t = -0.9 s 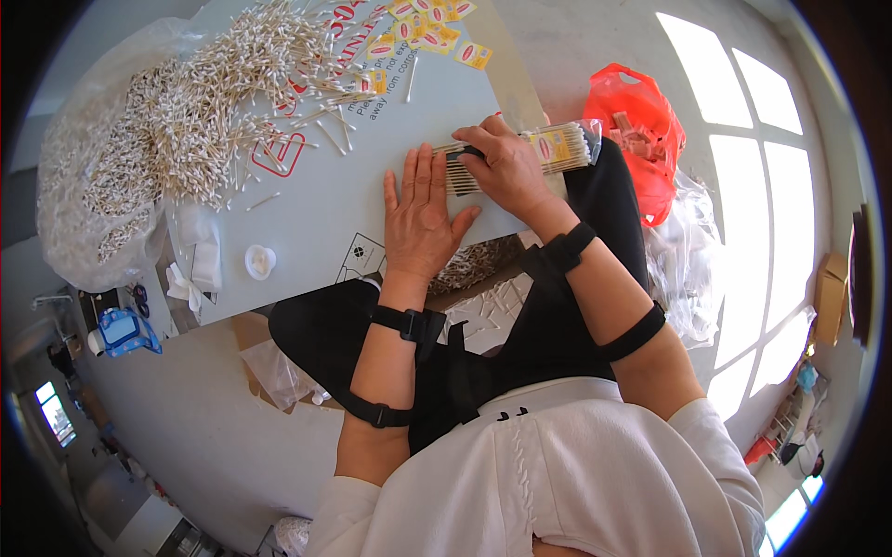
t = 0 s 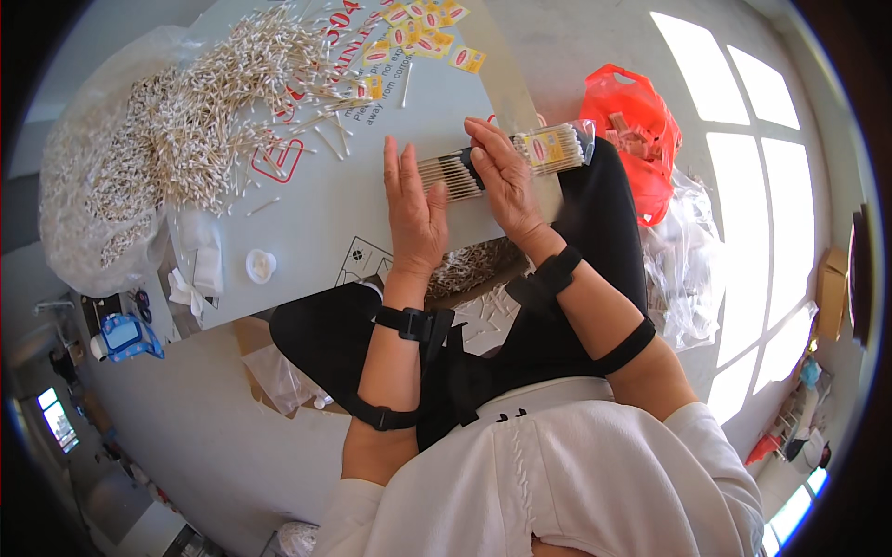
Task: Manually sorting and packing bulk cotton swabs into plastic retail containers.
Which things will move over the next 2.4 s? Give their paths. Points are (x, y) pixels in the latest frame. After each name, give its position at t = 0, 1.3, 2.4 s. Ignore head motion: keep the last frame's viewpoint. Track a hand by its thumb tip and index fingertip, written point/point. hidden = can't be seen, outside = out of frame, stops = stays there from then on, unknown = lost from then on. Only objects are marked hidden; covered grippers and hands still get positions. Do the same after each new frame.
row of wooden cotton swabs: (449, 175) (487, 163) (509, 158)
clear swab packet with yellow label: (552, 148) (554, 139) (533, 153)
thin dark flat plate: (471, 168) hidden (452, 170)
left hand: (453, 183)/(418, 142) (498, 193)/(468, 143) (524, 187)/(497, 136)
right hand: (466, 158)/(461, 129) (505, 184)/(489, 144) (543, 144)/(535, 119)

